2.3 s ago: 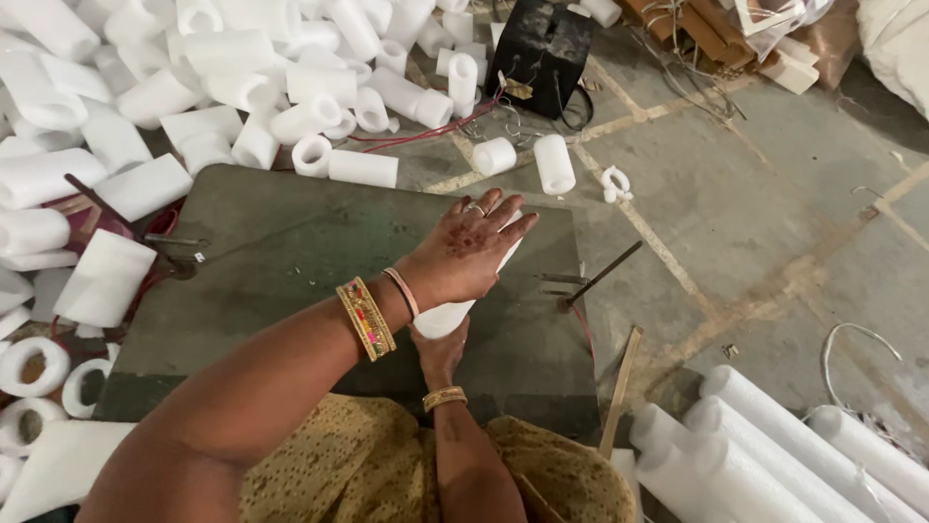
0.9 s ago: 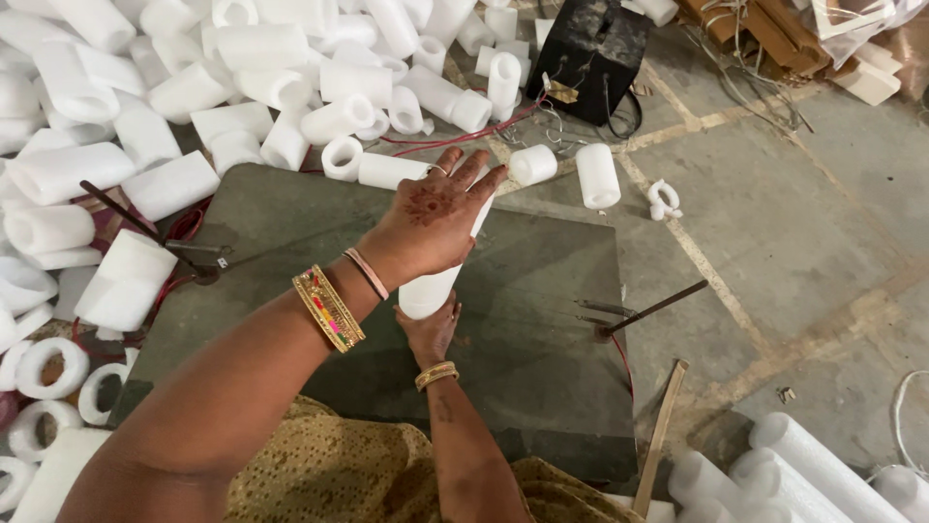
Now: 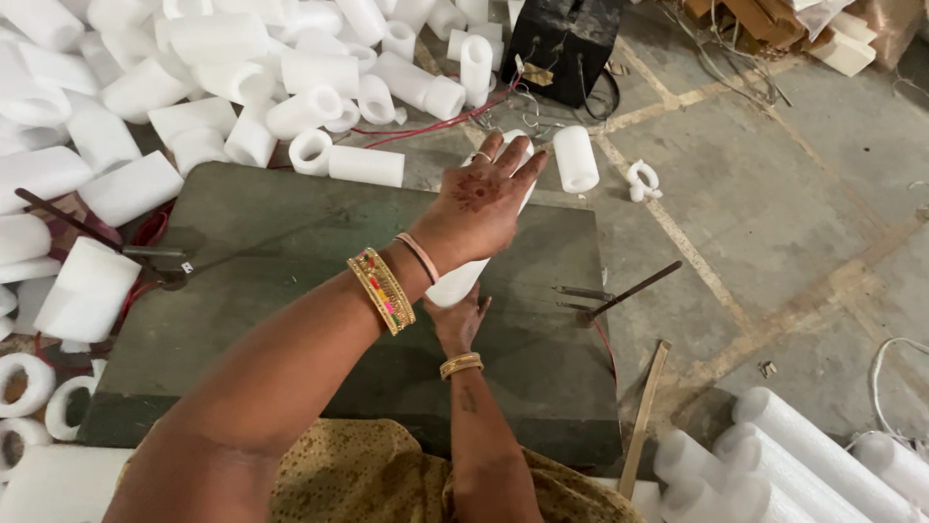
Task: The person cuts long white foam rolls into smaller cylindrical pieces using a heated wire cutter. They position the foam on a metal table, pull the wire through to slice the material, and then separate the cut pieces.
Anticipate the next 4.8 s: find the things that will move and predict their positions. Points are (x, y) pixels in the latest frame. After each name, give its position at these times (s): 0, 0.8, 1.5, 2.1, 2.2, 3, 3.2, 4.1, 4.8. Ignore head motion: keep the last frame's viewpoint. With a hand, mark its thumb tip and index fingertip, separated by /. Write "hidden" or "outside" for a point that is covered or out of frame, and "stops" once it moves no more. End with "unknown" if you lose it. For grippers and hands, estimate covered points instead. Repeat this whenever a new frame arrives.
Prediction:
white foam tube: (470, 259) (465, 255) (412, 242) (405, 241) (401, 240) (356, 282) (346, 291) (161, 197) outside
left hand: (506, 211)/(537, 154) (498, 210)/(530, 147) (442, 203)/(473, 130) (435, 203)/(463, 129) (433, 200)/(460, 130) (385, 194)/(414, 123) (369, 202)/(395, 127) (68, 185)/outside outside
right hand: (416, 288)/(470, 267) (424, 299)/(470, 282) (378, 316)/(419, 285) (370, 318)/(403, 283) (369, 319)/(401, 282) (332, 461)/(363, 394) (326, 481)/(360, 409) (333, 481)/(358, 409) (313, 498)/(230, 479)

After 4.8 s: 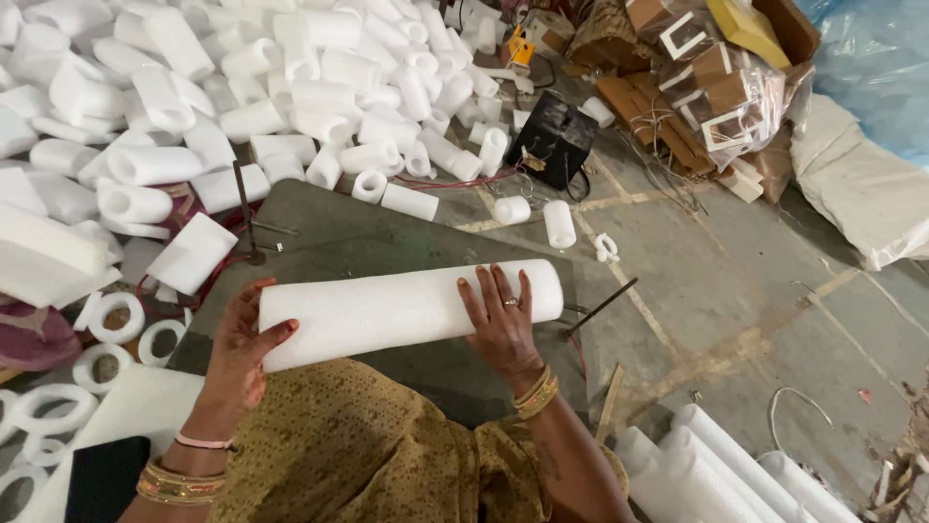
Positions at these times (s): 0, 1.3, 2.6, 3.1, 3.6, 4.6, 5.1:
white foam tube: (399, 311) (314, 289) (483, 313) (495, 289) (488, 272) (462, 254) (475, 256)
left hand: (294, 326)/(275, 284) (232, 315)/(248, 298) (485, 330)/(492, 284) (494, 283)/(511, 253) (486, 265)/(503, 235) (463, 250)/(475, 214) (473, 251)/(489, 214)
right hand: (465, 328)/(462, 280) (470, 335)/(487, 328) (438, 334)/(464, 316) (454, 298)/(485, 280) (451, 288)/(484, 272) (425, 274)/(461, 260) (440, 276)/(473, 263)

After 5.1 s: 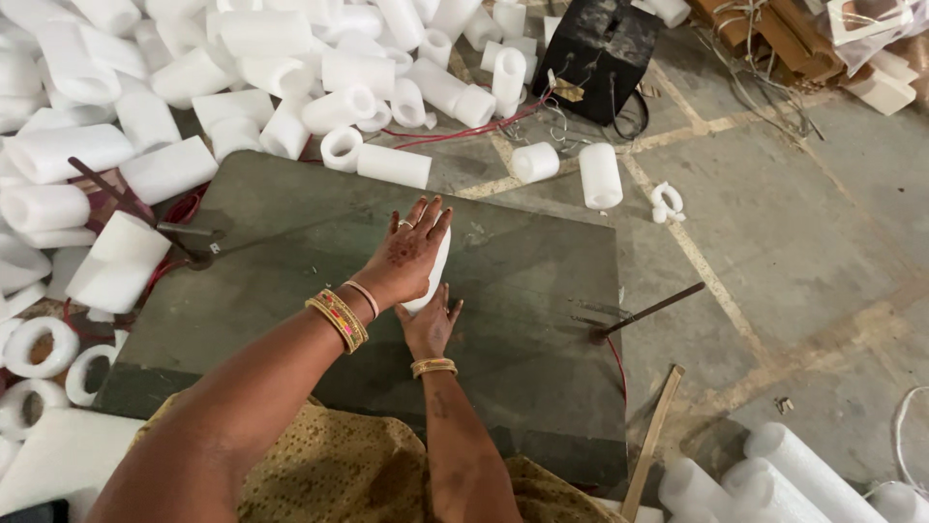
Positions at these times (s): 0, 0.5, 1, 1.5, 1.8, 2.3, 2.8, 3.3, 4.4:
white foam tube: (436, 270) (463, 263) (489, 262) (476, 260) (460, 259) (446, 259) (440, 258) (441, 258) (380, 226)
left hand: (426, 269)/(446, 211) (458, 266)/(476, 209) (482, 273)/(504, 211) (470, 267)/(493, 208) (457, 267)/(479, 204) (453, 264)/(468, 199) (446, 259)/(461, 197) (447, 261)/(461, 197) (400, 224)/(387, 147)
right hand: (390, 299)/(442, 273) (415, 292)/(468, 270) (445, 294)/(482, 280) (422, 307)/(464, 288) (410, 315)/(445, 286) (404, 321)/(431, 287) (403, 321)/(426, 284) (402, 321)/(425, 286) (384, 377)/(402, 334)

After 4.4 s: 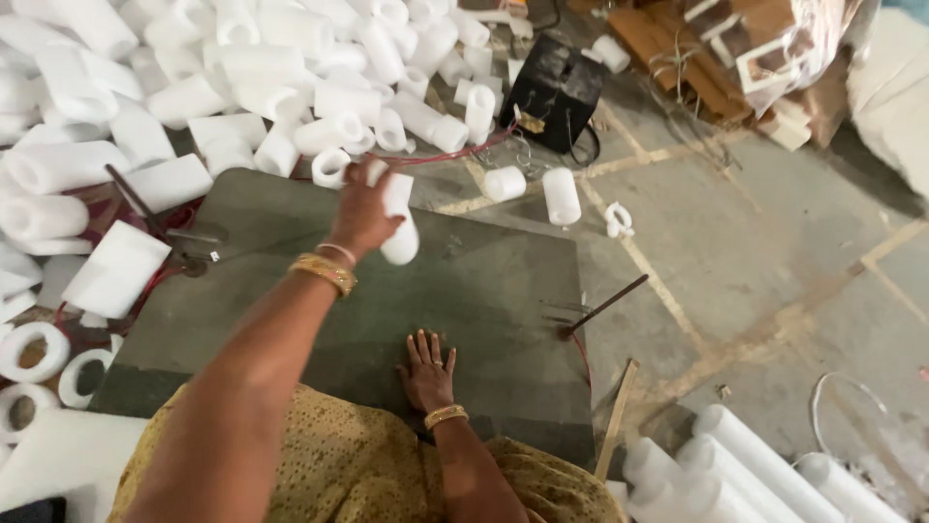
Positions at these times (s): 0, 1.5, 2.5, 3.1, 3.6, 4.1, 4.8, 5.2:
white foam tube: (395, 221) (175, 403) (304, 394) (417, 313) (426, 289) (432, 285) (429, 279) (420, 273)
left hand: (410, 220)/(403, 158) (105, 405)/(165, 380) (328, 417)/(298, 351) (359, 378)/(349, 350) (397, 233)/(396, 218) (437, 251)/(441, 248) (426, 256)/(432, 253) (416, 251)/(420, 248)
right hand: (390, 356)/(405, 319) (323, 490)/(350, 405) (325, 394)/(338, 359) (390, 315)/(439, 300) (404, 290)/(441, 275) (410, 289)/(453, 279) (407, 286)/(449, 278) (400, 285)/(436, 275)

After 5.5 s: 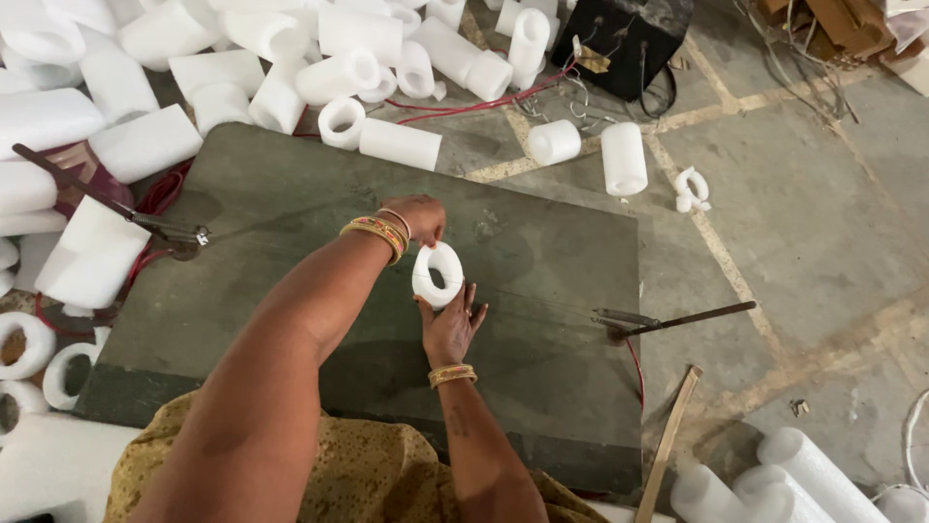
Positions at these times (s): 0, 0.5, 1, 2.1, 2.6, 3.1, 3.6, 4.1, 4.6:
white foam tube: (437, 275) (424, 265) (413, 256) (404, 255) (402, 254) (401, 253) stops
left hand: (430, 247)/(434, 242) (415, 239)/(421, 234) (400, 232)/(405, 225) (393, 231)/(383, 230) (390, 229)/(380, 231) (388, 229)/(383, 233) (384, 228)/(381, 233) (377, 231)/(385, 234) (395, 211)/(392, 207)
right hand: (415, 293)/(460, 274) (411, 287)/(458, 265) (407, 283)/(444, 259) (404, 280)/(435, 256) (401, 281)/(434, 253) (399, 279)/(432, 252) (396, 279)/(430, 251) (396, 277)/(429, 253) (382, 287)/(423, 260)

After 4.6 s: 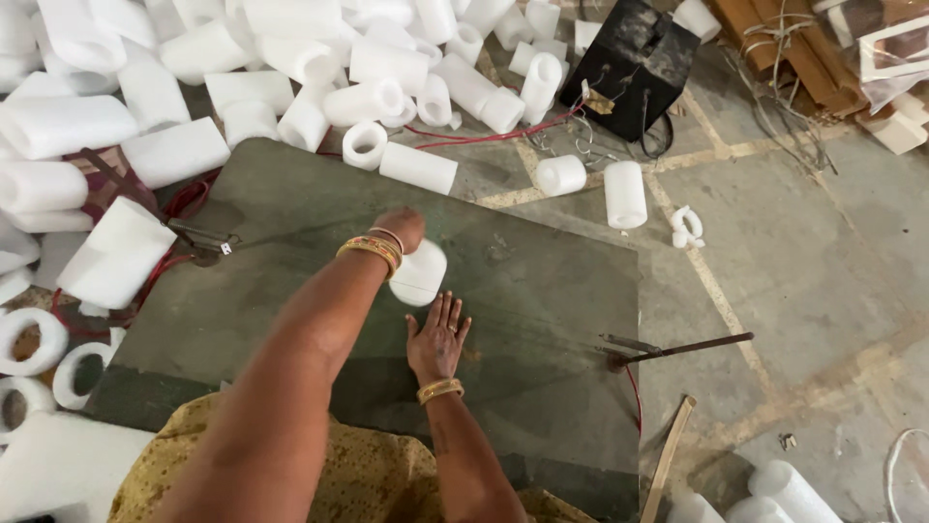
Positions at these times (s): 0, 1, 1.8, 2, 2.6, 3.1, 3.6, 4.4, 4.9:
white foam tube: (418, 273) outside outside outside outside outside outside outside (275, 512)
white foam ring: hidden hidden (284, 412) (225, 407) outside stops
left hand: (422, 235)/(418, 231) outside outside outside outside outside outside/(256, 503) outside/(251, 509) outside/(243, 470)
right hand: (406, 306)/(445, 282) outside/(357, 461) outside outside outside outside outside outside/(312, 477) outside/(316, 477)

